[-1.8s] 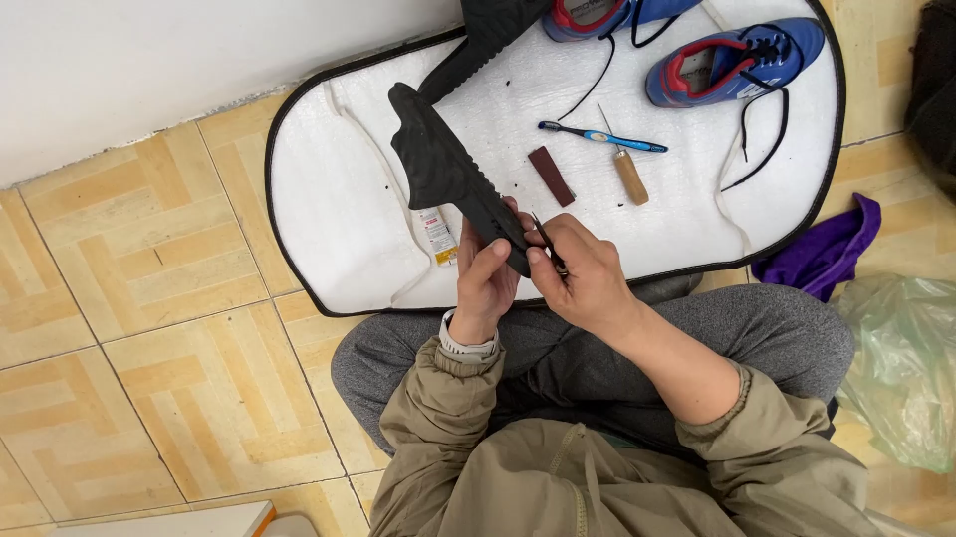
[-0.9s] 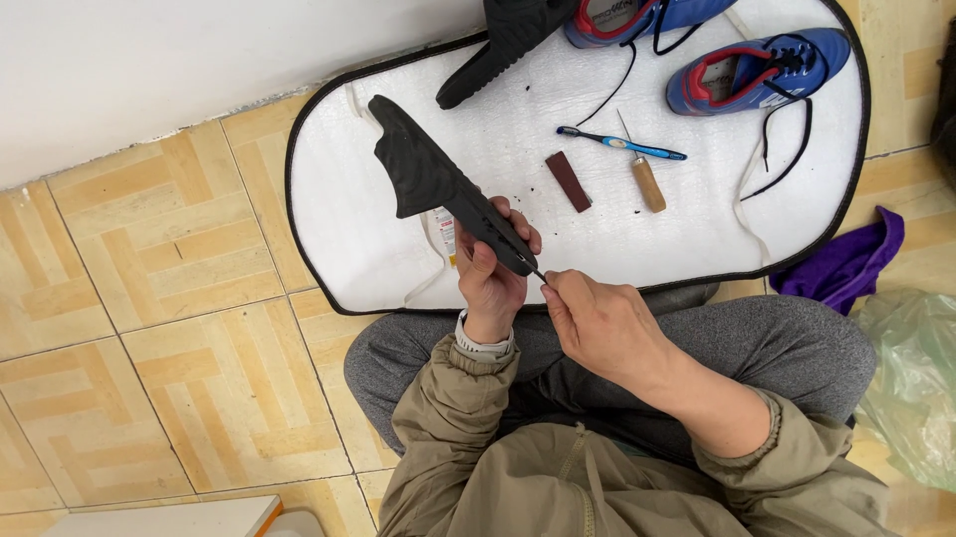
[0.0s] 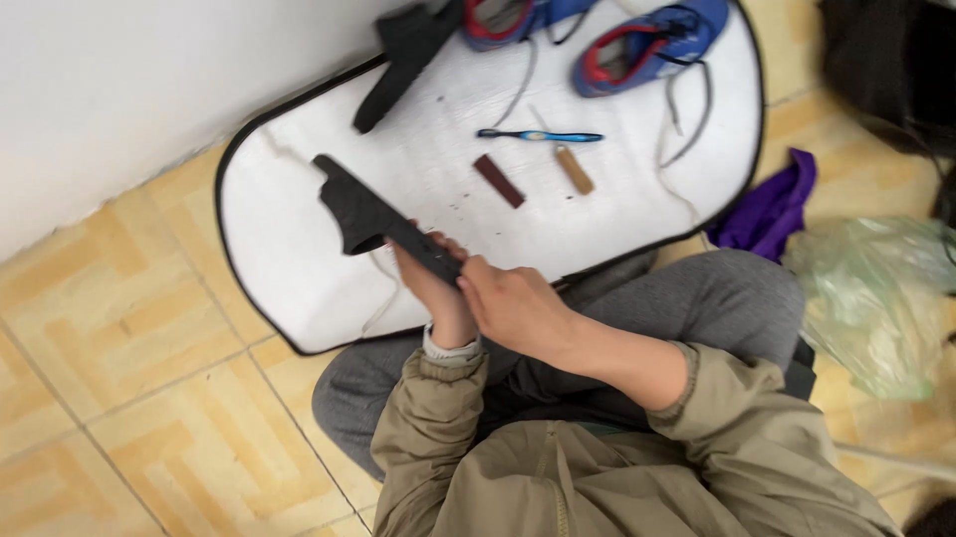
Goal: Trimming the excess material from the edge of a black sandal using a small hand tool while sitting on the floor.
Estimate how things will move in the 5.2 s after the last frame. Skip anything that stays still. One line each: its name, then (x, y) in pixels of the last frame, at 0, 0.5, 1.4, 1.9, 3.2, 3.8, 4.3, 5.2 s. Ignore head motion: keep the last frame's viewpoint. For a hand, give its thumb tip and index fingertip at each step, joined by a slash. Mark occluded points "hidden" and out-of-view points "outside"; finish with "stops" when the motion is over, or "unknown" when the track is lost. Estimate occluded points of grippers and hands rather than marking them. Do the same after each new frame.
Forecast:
black slide sandal: (382, 219) (386, 208) (374, 218) (374, 221) (377, 234) (398, 211) (385, 211) (349, 224)
dark-shafted carving tool with pale wooden handle: (460, 268) (475, 262) (467, 273) (462, 272) (484, 321) (509, 321) (502, 323) (468, 278)
left hand: (388, 241)/(411, 227) (399, 229)/(417, 216) (381, 236)/(405, 224) (381, 247)/(406, 231) (378, 257)/(407, 265) (394, 236)/(417, 253) (385, 235)/(407, 251) (357, 252)/(380, 227)
right hand: (462, 282)/(481, 286) (484, 272)/(489, 282) (482, 286)/(486, 296) (471, 282)/(474, 287) (478, 329)/(484, 301) (501, 333)/(509, 305) (495, 330)/(503, 305) (458, 275)/(441, 258)

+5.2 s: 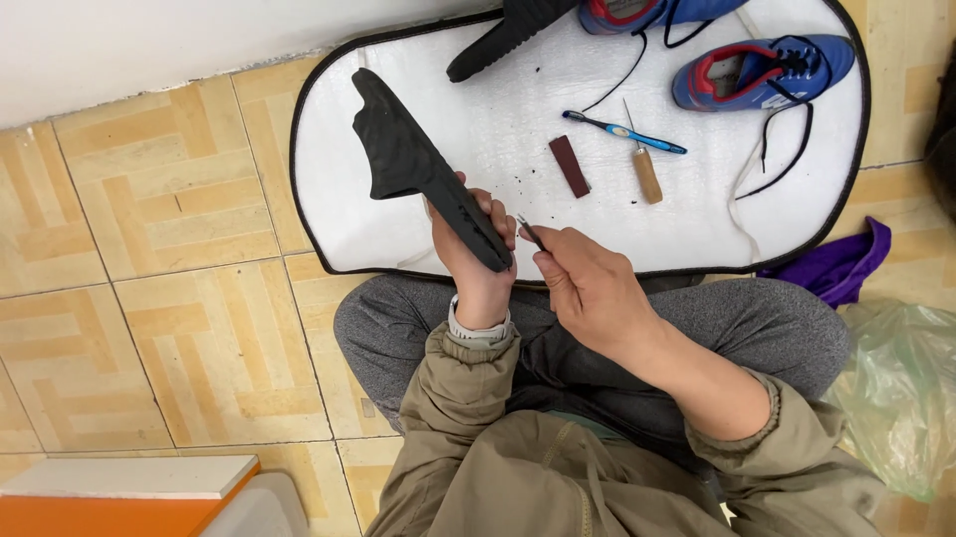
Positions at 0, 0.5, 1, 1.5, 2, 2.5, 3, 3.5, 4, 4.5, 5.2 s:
black slide sandal: (426, 167) (441, 170) (440, 167) (460, 173) (469, 170) (471, 171) (459, 167) (453, 173) (495, 177) (465, 177) (472, 179)
dark-shafted carving tool with pale wooden handle: (548, 255) (538, 276) (540, 268) (541, 259) (547, 257) (549, 260) (551, 274) (541, 268) (546, 273) (551, 279) (554, 265)
left hand: (426, 198)/(456, 178) (443, 198)/(472, 183) (442, 197)/(475, 183) (457, 201)/(490, 209) (463, 199)/(487, 215) (464, 200)/(485, 219) (453, 195)/(478, 212) (448, 202)/(474, 217) (487, 206)/(507, 223) (458, 200)/(492, 193) (470, 207)/(500, 199)
right hand: (541, 249)/(524, 227) (544, 277)/(541, 277) (548, 276)/(552, 294) (549, 265)/(552, 278) (553, 269)/(559, 272) (554, 268)/(559, 280) (553, 277)/(558, 289) (547, 275)/(552, 288) (560, 253)/(565, 265) (556, 287)/(558, 296) (557, 275)/(569, 292)

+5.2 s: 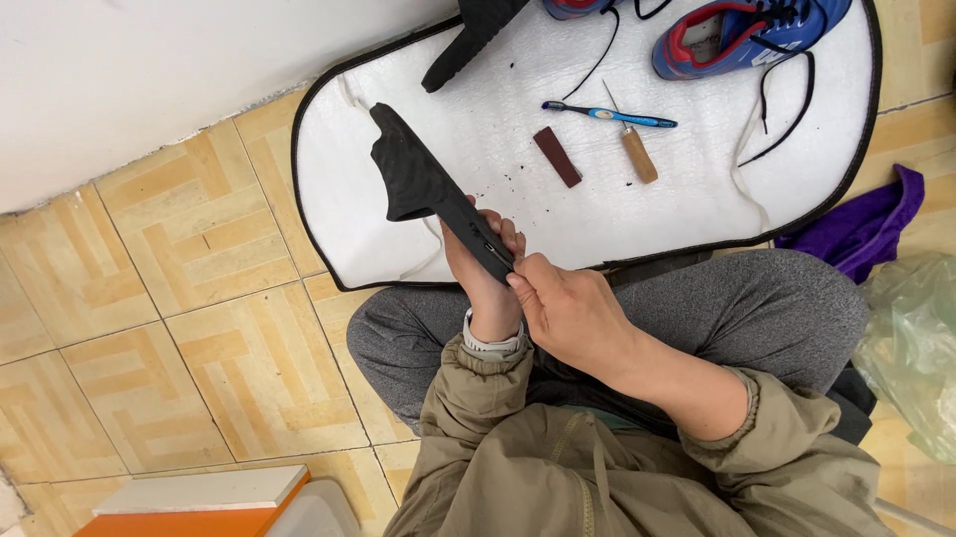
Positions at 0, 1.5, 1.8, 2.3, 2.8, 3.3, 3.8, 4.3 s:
dark-shafted carving tool with pale wooden handle: (511, 265) (511, 270) (514, 262) (515, 262) (531, 277) (525, 264) (524, 265) (529, 272)
left hand: (438, 216)/(467, 205) (420, 213)/(454, 205) (427, 212)/(457, 200) (432, 216)/(462, 204) (438, 216)/(468, 207) (433, 209)/(463, 208) (434, 209)/(464, 213) (440, 210)/(480, 224)
right hand: (513, 275)/(531, 289) (517, 283)/(520, 290) (533, 273)/(532, 284) (535, 273)/(526, 277) (536, 283)/(544, 301) (527, 276)/(537, 286) (532, 275)/(540, 293) (540, 279)/(547, 298)

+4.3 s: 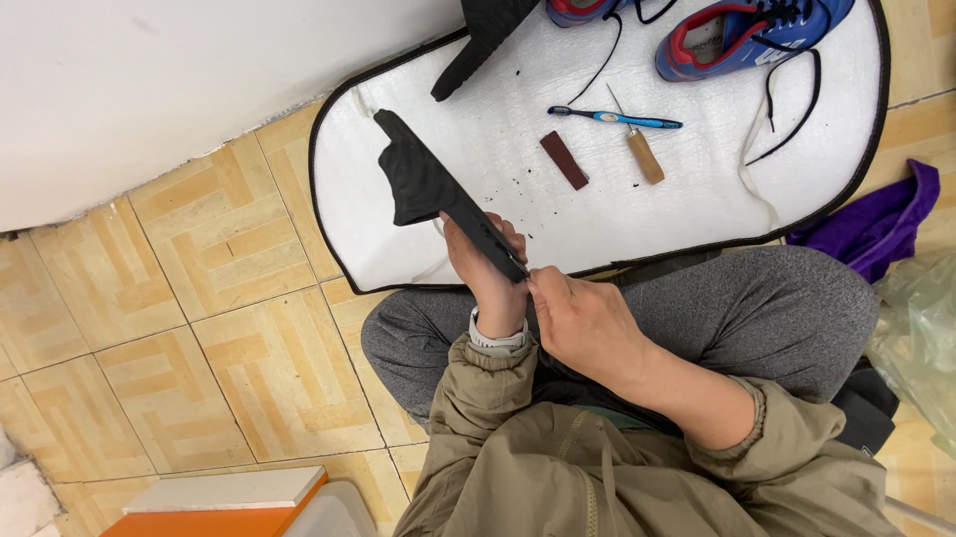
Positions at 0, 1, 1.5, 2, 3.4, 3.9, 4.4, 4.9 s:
black slide sandal: (444, 194) (446, 195) (449, 198) (430, 198) (417, 198) (448, 200) (448, 202) (434, 178)
left hand: (443, 216)/(482, 228) (442, 220)/(477, 221) (445, 221)/(469, 232) (429, 222)/(449, 231) (415, 221)/(446, 226) (443, 224)/(461, 238) (443, 221)/(464, 234) (426, 197)/(450, 213)
right hand: (539, 281)/(547, 300) (531, 273)/(542, 290) (532, 276)/(543, 291) (522, 286)/(527, 268) (528, 297)/(524, 284) (534, 281)/(533, 287) (530, 282)/(531, 290) (539, 282)/(536, 275)

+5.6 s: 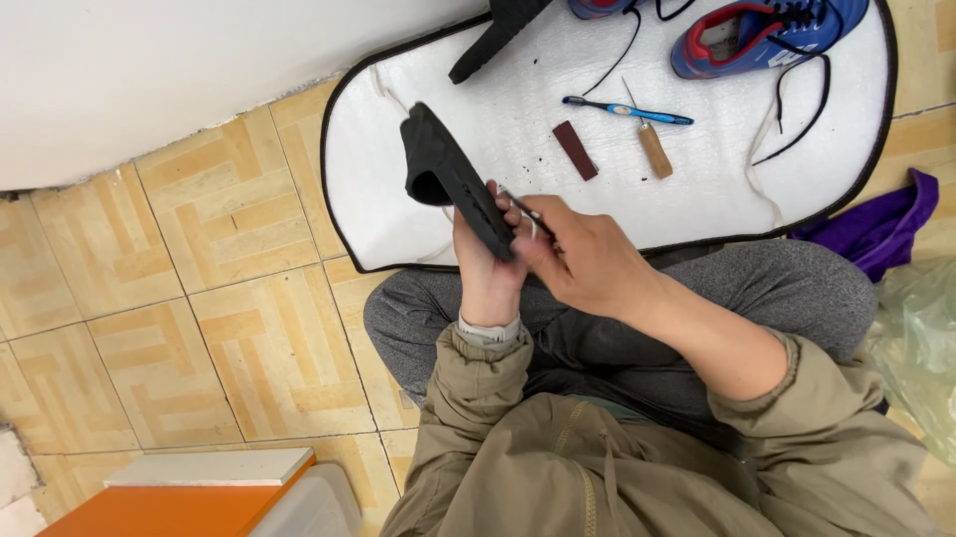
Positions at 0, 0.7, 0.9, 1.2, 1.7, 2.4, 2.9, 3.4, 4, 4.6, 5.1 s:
black slide sandal: (456, 178) (460, 177) (459, 169) (441, 166) (449, 171) (434, 178) (431, 187) (417, 174) (408, 186) (405, 184) (417, 179)
dark-shafted carving tool with pale wooden handle: (542, 228) (549, 239) (549, 232) (571, 206) (545, 181) (591, 155) (611, 144) stops
thin needle awl with brown wooden handle: (648, 136) (648, 136) (648, 136) (648, 136) (648, 136) (648, 136) (645, 103) (490, 250) (422, 340) (447, 300) (481, 272)
left hand: (459, 189)/(488, 185) (456, 192)/(493, 184) (454, 195)/(497, 185) (438, 190)/(477, 200) (451, 191)/(474, 191) (434, 196)/(454, 198) (436, 207)/(465, 197) (418, 203)/(450, 179) (410, 210)/(447, 187) (411, 210)/(447, 187) (423, 210)/(455, 189)
right hand: (519, 239)/(520, 212) (527, 234)/(517, 223) (516, 229)/(526, 224) (541, 199)/(536, 207) (536, 177)/(547, 185) (566, 141)/(587, 155) (647, 133)/(654, 113) (562, 221)/(534, 226) (515, 291)/(479, 242) (522, 290)/(486, 249) (529, 278)/(498, 230)

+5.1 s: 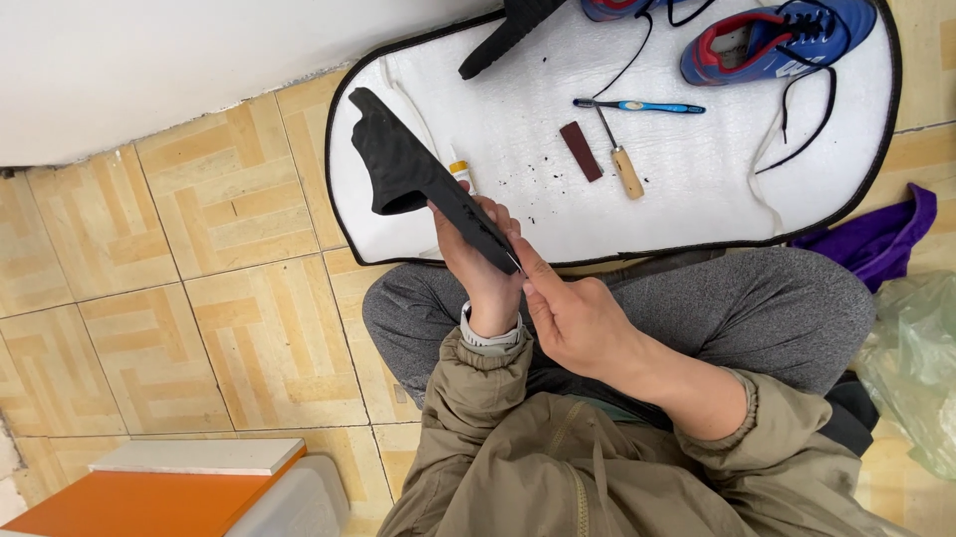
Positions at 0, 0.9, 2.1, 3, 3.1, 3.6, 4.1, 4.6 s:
black slide sandal: (426, 176) (443, 178) (416, 161) (453, 168) (459, 172) (477, 174) (477, 169) (441, 153)
thin needle awl with brown wooden handle: (523, 273) (555, 265) (576, 275) (586, 266) (593, 265) (584, 269) (571, 270) (570, 265)
left hand: (429, 208)/(463, 188) (446, 208)/(476, 200) (414, 191)/(455, 188) (462, 184)/(487, 180) (467, 188)/(494, 184) (486, 190)/(515, 194) (470, 184)/(509, 180) (412, 172)/(469, 165)
right hand: (535, 282)/(506, 232) (542, 272)/(518, 226) (539, 281)/(512, 231) (542, 278)/(519, 225) (545, 275)/(523, 218) (551, 265)/(525, 217) (551, 256)/(522, 220) (560, 246)/(518, 209)

